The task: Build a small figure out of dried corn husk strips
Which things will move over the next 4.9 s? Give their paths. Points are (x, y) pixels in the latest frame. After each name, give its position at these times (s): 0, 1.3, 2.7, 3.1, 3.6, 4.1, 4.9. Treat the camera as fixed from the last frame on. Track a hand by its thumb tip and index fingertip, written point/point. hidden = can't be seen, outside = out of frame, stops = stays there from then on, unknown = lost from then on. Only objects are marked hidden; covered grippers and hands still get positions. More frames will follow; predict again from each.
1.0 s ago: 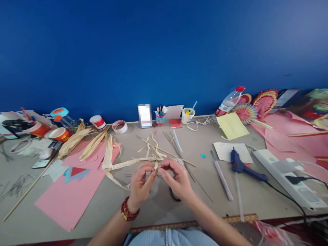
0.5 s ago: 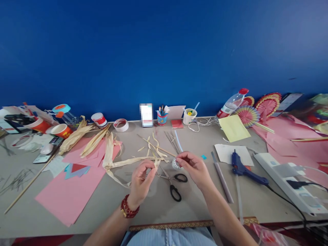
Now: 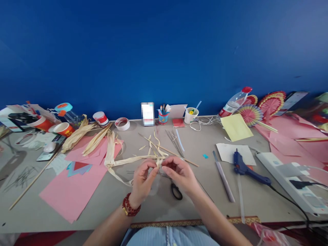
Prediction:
small corn husk figure: (159, 164) (154, 160) (157, 162) (161, 163) (162, 167) (163, 168) (166, 176)
wooden stick: (168, 150) (168, 150) (168, 150) (172, 162) (177, 167) (174, 170) (177, 179)
left hand: (156, 168)/(157, 171) (152, 164)/(152, 167) (154, 166)/(156, 169) (157, 169)/(159, 170) (158, 171)/(161, 172) (158, 172)/(161, 173) (159, 178)/(165, 179)
right hand: (163, 167)/(163, 166) (190, 156)/(192, 159) (179, 146)/(178, 147) (170, 162)/(167, 167) (166, 162)/(171, 172) (165, 162)/(175, 176) (166, 169)/(183, 186)

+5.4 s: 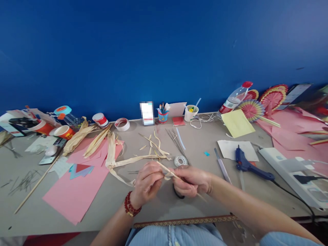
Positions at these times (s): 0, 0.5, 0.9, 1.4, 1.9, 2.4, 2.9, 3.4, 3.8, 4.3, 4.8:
small corn husk figure: (168, 176) (165, 172) (164, 172) (166, 175) (168, 177) (170, 181) (173, 183) (162, 164) (159, 162) (156, 162) (155, 162)
wooden stick: (180, 180) (178, 174) (177, 176) (183, 167) (180, 174) (180, 178) (186, 181) (174, 153) (169, 161) (173, 163) (173, 163)
left hand: (161, 178)/(166, 179) (158, 174)/(162, 175) (158, 174)/(163, 176) (159, 176)/(163, 179) (162, 177)/(166, 178) (163, 181)/(168, 183) (164, 186)/(170, 185) (159, 171)/(159, 172) (157, 169)/(157, 170) stops
right hand: (171, 168)/(190, 187) (169, 172)/(177, 185) (167, 167)/(176, 186) (181, 159)/(189, 178) (170, 171)/(186, 180) (169, 175)/(188, 187) (176, 173)/(198, 186) (175, 157)/(173, 156) (170, 158)/(168, 160) (162, 171)/(160, 174) (161, 171)/(161, 175)

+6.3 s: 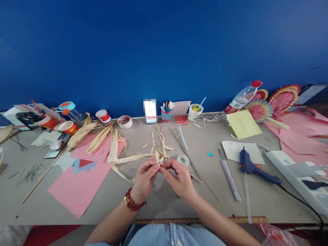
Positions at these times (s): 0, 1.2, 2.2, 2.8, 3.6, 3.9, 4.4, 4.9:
small corn husk figure: (159, 160) (159, 159) (160, 160) (161, 160) (163, 161) (163, 157) (159, 162) (168, 164)
left hand: (158, 166)/(157, 165) (158, 165)/(157, 166) (159, 165)/(160, 168) (160, 165)/(161, 167) (160, 165)/(162, 166) (159, 164)/(163, 167) (160, 165)/(163, 168) (165, 166)/(165, 171)
right hand: (163, 169)/(163, 171) (164, 166)/(164, 167) (161, 167)/(162, 166) (164, 166)/(164, 165) (166, 168)/(166, 160) (168, 164)/(161, 164) (164, 162)/(161, 164) (194, 129)/(192, 130)

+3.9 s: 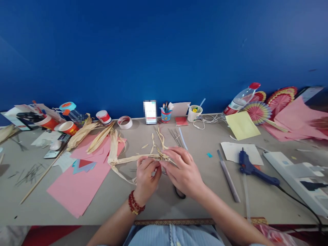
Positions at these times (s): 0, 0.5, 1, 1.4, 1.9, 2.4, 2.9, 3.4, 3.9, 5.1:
small corn husk figure: (162, 158) (159, 162) (168, 165) (166, 163) (168, 168) (170, 177) (171, 182) (174, 182) (175, 183) (173, 180)
left hand: (159, 165)/(162, 167) (160, 165)/(163, 168) (165, 167)/(165, 171) (163, 166)/(161, 170) (166, 171)/(165, 175) (169, 179)/(167, 180) (169, 183)/(166, 183) (172, 184)/(169, 184) (172, 184)/(171, 184) (170, 183)/(166, 184)
right hand: (167, 164)/(161, 164) (164, 163)/(161, 164) (193, 130)/(191, 130) (192, 142)/(188, 142) (174, 162)/(168, 162) (173, 175)/(169, 175) (169, 176)/(172, 177) (168, 176)/(171, 176) (169, 179)/(172, 176) (181, 166)/(180, 165)

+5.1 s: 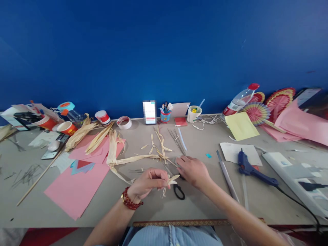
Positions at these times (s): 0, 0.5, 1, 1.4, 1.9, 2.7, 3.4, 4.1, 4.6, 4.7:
small corn husk figure: (172, 181) (171, 180) (171, 182) (172, 185) (170, 186) (173, 195) (173, 185) (171, 178) (169, 175) (169, 175)
wooden stick: (175, 165) (174, 165) (176, 162) (167, 179) (166, 182) (170, 192) (174, 173) (171, 174) (175, 170) (175, 170)
left hand: (169, 184)/(165, 185) (168, 183)/(164, 185) (168, 184)/(165, 187) (167, 188)/(166, 186) (168, 188)/(166, 188) (169, 193)/(168, 193) (170, 187)/(168, 186) (168, 177)/(164, 180) (168, 175)/(164, 176) (168, 174)/(164, 176)
right hand: (180, 167)/(179, 166) (178, 164)/(177, 166) (183, 163)/(177, 163) (171, 175)/(174, 182) (170, 179)/(178, 186) (170, 188)/(184, 190) (171, 168)/(185, 178) (167, 173)/(181, 176) (167, 168)/(181, 172) (167, 169)/(182, 172)

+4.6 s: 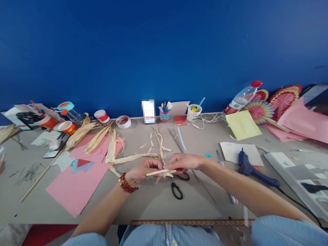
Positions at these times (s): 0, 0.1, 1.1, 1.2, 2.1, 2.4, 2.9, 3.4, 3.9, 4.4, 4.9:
small corn husk figure: (166, 175) (166, 175) (165, 177) (165, 176) (163, 174) (165, 168) (161, 161) (158, 154) stops
wooden stick: (170, 171) (170, 171) (168, 172) (168, 172) (169, 170) (170, 148) stops
left hand: (165, 175)/(161, 176) (165, 174)/(162, 175) (163, 174)/(161, 177) (163, 173)/(160, 177) (164, 175)/(161, 176) (161, 170)/(160, 171) (158, 164)/(157, 164) (156, 159)/(155, 159) (157, 159)/(158, 159) (157, 158)/(156, 160) (158, 160)/(159, 161)
right hand: (163, 168)/(178, 172) (164, 169)/(179, 172) (161, 170)/(178, 172) (161, 170)/(178, 171) (159, 167)/(180, 170) (167, 145)/(168, 156) (175, 147)/(172, 147) (160, 164)/(158, 163) (161, 161)/(162, 164) (161, 162)/(161, 165) (164, 161)/(163, 162)

